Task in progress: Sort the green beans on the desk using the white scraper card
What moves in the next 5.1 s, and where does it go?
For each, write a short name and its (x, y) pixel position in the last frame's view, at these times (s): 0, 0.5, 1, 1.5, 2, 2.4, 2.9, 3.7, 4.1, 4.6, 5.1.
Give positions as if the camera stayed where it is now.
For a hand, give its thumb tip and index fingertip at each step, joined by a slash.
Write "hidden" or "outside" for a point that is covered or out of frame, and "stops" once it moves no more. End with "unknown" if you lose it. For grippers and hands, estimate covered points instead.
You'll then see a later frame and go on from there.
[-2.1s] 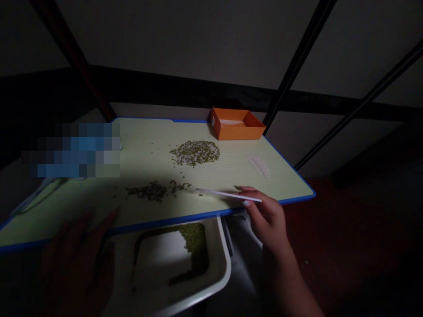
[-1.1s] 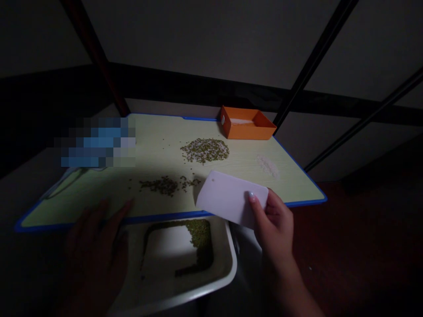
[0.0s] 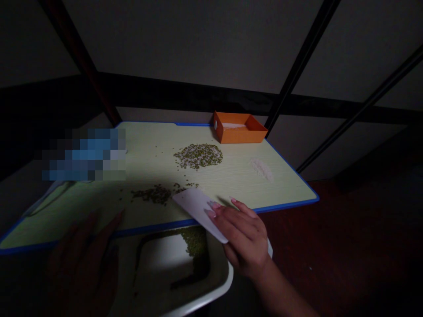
white scraper card: (202, 212) (228, 185) (225, 188) (224, 187) (226, 189) (219, 192) (210, 206) (218, 210) (209, 222) (209, 204) (195, 197)
right hand: (225, 229)/(209, 218) (243, 190)/(237, 195) (240, 193)/(233, 197) (239, 192)/(232, 197) (241, 194)/(235, 197) (234, 197)/(227, 201) (228, 208)/(220, 210) (234, 210)/(224, 212) (229, 219)/(217, 221) (225, 205)/(222, 210) (209, 187)/(209, 190)

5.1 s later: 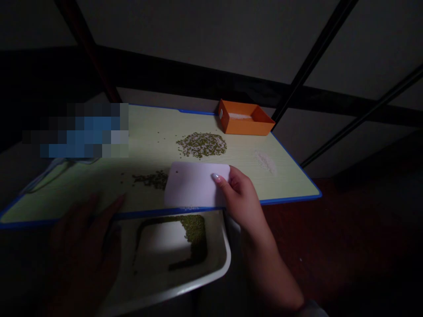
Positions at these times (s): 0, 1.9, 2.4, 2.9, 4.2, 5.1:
white scraper card: (198, 185) (204, 193) (237, 174) (236, 178) (208, 185) (215, 191)
left hand: (119, 224)/(120, 197) (110, 236)/(115, 200) unknown
right hand: (213, 175)/(212, 179) (217, 211)/(208, 203) (251, 186)/(243, 184) (253, 185)/(249, 191) (228, 187)/(229, 197) (230, 196)/(225, 207)

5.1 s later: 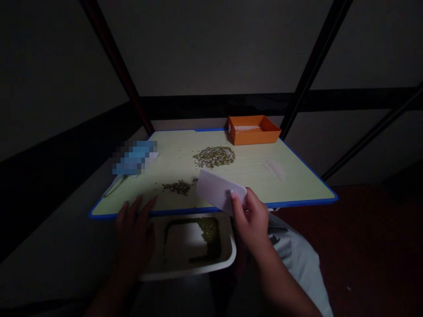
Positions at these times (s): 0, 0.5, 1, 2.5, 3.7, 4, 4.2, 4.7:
white scraper card: (220, 192) (217, 194) (235, 174) (242, 187) (231, 188) (223, 191) (215, 195) (224, 190)
right hand: (232, 195)/(229, 204) (232, 194)/(230, 200) (245, 182)/(240, 184) (257, 184)/(260, 195) (244, 186)/(245, 197) (236, 190)/(237, 202) (228, 194)/(230, 206) (237, 191)/(236, 200)

